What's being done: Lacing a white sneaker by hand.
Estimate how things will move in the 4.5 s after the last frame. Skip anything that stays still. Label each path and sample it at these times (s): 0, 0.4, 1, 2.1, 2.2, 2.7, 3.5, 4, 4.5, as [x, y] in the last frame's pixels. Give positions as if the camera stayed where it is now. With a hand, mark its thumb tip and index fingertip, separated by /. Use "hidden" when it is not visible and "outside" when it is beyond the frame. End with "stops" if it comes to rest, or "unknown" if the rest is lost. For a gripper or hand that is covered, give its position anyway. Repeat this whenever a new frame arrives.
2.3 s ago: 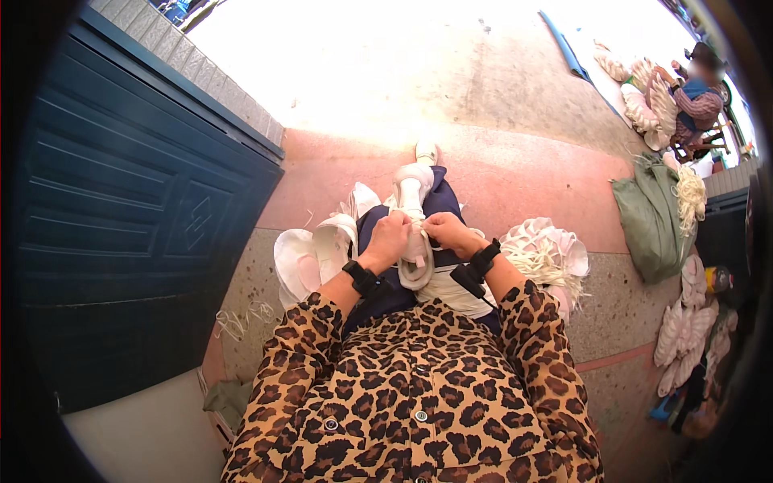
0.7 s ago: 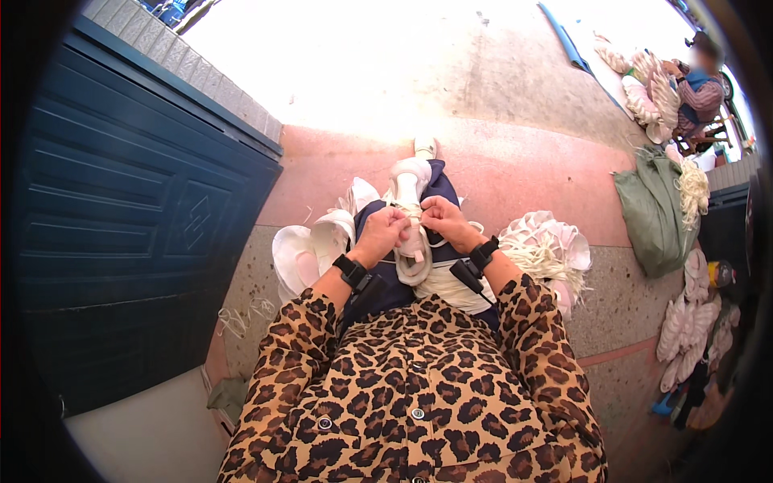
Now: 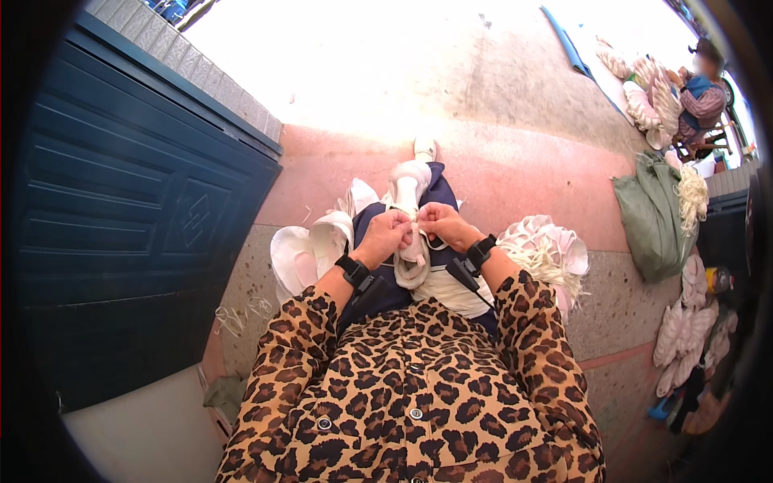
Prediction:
left hand: [410, 224]/[411, 226] [364, 190]/[365, 188] [393, 226]/[394, 228] [412, 223]/[409, 219] [410, 225]/[407, 223] [403, 216]/[402, 213] [391, 208]/[389, 213] [412, 210]/[406, 215] [255, 225]/[259, 228]
right hand: [416, 223]/[419, 219] [440, 215]/[436, 203] [415, 202]/[420, 214] [406, 202]/[407, 204] [417, 197]/[419, 190] [418, 231]/[419, 218] [478, 229]/[483, 220] [451, 242]/[457, 229] [540, 282]/[536, 283]

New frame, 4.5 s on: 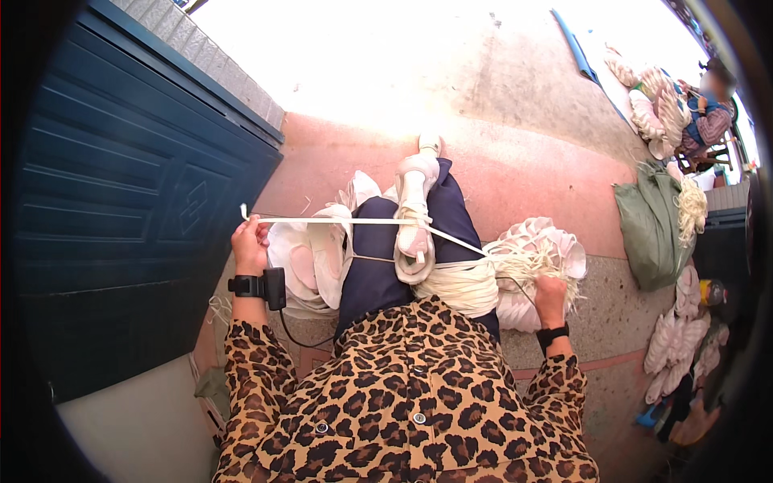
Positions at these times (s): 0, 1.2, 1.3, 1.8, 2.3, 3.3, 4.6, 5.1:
left hand: [254, 215]/[257, 217] [396, 206]/[395, 208] [394, 203]/[394, 206] [397, 224]/[395, 222] [415, 221]/[412, 212] [396, 227]/[395, 204] [398, 219]/[403, 223] [406, 215]/[401, 216]
right hand: [539, 284]/[536, 285] [430, 243]/[438, 229] [431, 239]/[437, 230] [436, 238]/[443, 241] [435, 237]/[442, 244] [461, 242]/[462, 243] [435, 220]/[437, 227] [432, 225]/[440, 233]

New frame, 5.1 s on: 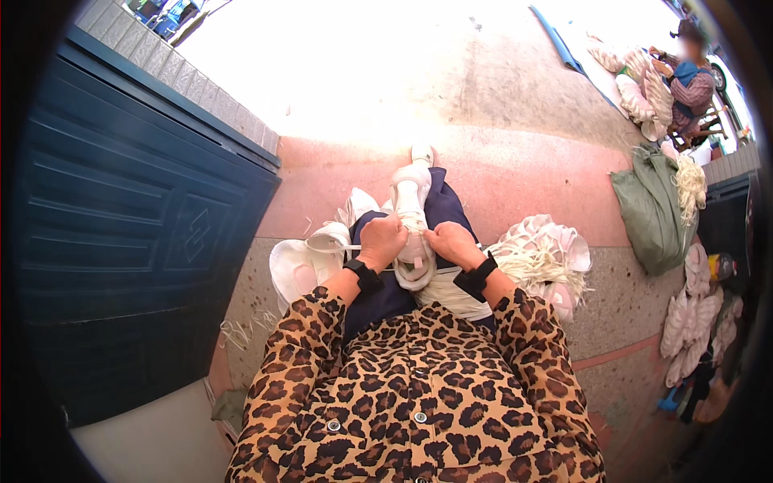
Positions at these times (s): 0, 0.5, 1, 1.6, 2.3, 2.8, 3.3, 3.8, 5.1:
left hand: [401, 226]/[397, 228] [401, 226]/[398, 227] [406, 231]/[401, 227] [407, 229]/[408, 228] [409, 248]/[399, 243] [331, 262]/[342, 245] [194, 183]/[206, 178] [388, 252]/[390, 257] [400, 248]/[392, 245]
right hand: [428, 233]/[438, 241] [425, 233]/[434, 240] [426, 235]/[434, 242] [427, 235]/[435, 242] [458, 245]/[457, 225] [509, 241]/[502, 231] [598, 229]/[588, 222] [610, 219]/[606, 214] [434, 239]/[436, 238]

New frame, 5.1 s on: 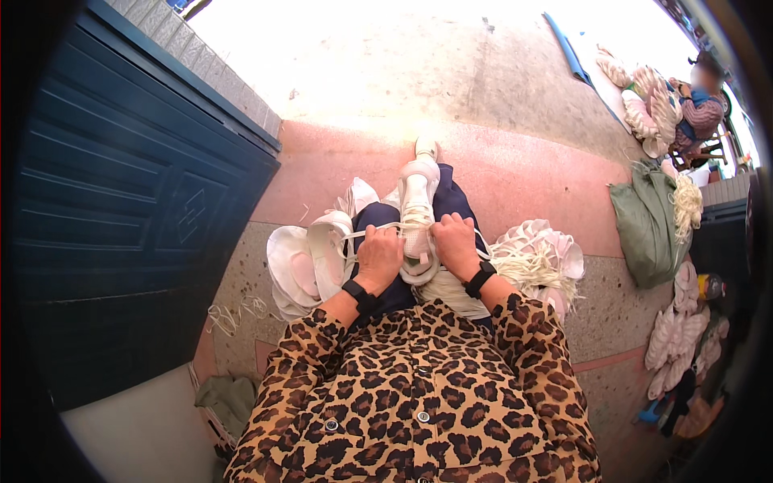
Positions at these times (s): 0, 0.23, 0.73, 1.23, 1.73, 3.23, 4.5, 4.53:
flat white shoelace: [417, 221] [417, 221] [450, 223] [425, 208] [452, 223] [416, 221] stops
left hand: [403, 242]/[394, 238] [402, 241]/[397, 238] [443, 220]/[452, 201] [433, 179]/[427, 175] [454, 210]/[440, 222] [394, 226]/[394, 225] [300, 174]/[306, 179] [307, 177]/[313, 184]
right hand: [437, 236]/[439, 234] [430, 241]/[443, 236] [439, 239]/[439, 236] [433, 235]/[433, 234] [535, 194]/[535, 191] [408, 236]/[408, 234] [506, 198]/[502, 198] [489, 212]/[486, 207]

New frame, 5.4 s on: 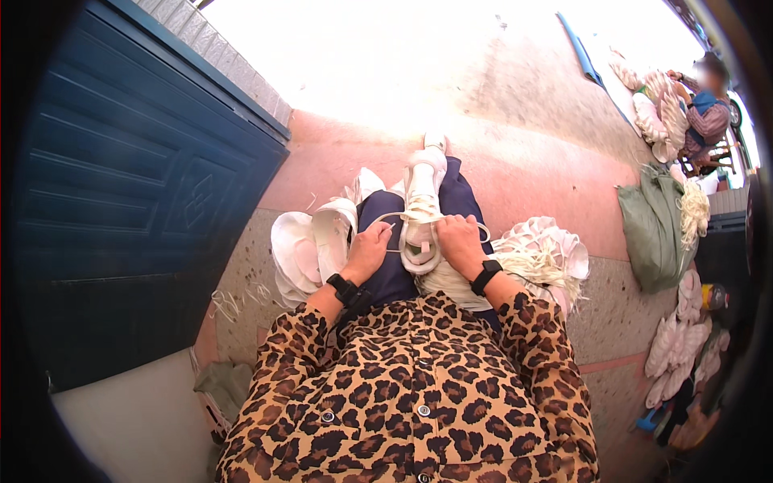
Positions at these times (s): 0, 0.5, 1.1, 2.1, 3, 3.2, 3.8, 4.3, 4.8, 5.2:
white and pink sneaker upper: [335, 235] [335, 235] [335, 235] [335, 235] [335, 235] [335, 240] [330, 245] [299, 238] [342, 211] [418, 220]
flat white shoelace: hidden hidden hidden hidden hidden [459, 258] [582, 204] [376, 231] [469, 257] [482, 243]
left hand: [389, 228]/[387, 226] [397, 232]/[396, 232] [410, 233]/[410, 232] [410, 231]/[410, 227] [327, 257]/[316, 248] [334, 278]/[321, 275] [339, 267]/[336, 277] [311, 202]/[318, 220] [340, 244]/[339, 239] [389, 260]/[386, 238]
right hand: [442, 233]/[441, 232] [446, 228]/[452, 228] [448, 231]/[453, 232] [442, 230]/[442, 230] [461, 257]/[462, 258] [458, 254]/[462, 252] [575, 193]/[559, 184] [363, 254]/[356, 229] [376, 233]/[378, 228] [460, 228]/[450, 224]

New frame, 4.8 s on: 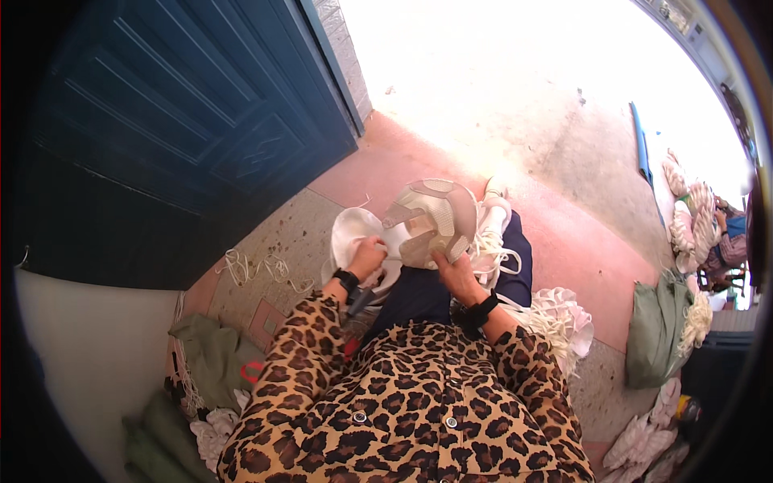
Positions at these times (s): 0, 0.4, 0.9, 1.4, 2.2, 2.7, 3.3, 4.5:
white and pink sneaker upper: [432, 223] [493, 255] [492, 263] [487, 254] [492, 250] [495, 253] [484, 251] [481, 252]
flat white shoelace: [507, 302] [521, 294] [537, 284] [550, 275] [505, 279] [507, 286] [530, 285] [478, 235]
left hand: [386, 251]/[386, 246] [441, 283]/[445, 262] [440, 282]/[440, 271] [447, 303]/[461, 285] [465, 288]/[463, 280] [476, 304]/[472, 303] [465, 275]/[466, 271] [470, 237]/[467, 230]
right hand: [433, 254]/[434, 250] [507, 274]/[499, 267] [495, 275]/[483, 267] [613, 271]/[598, 268] [471, 292]/[475, 296] [538, 261]/[529, 256] [545, 252]/[536, 248] [490, 235]/[489, 239]

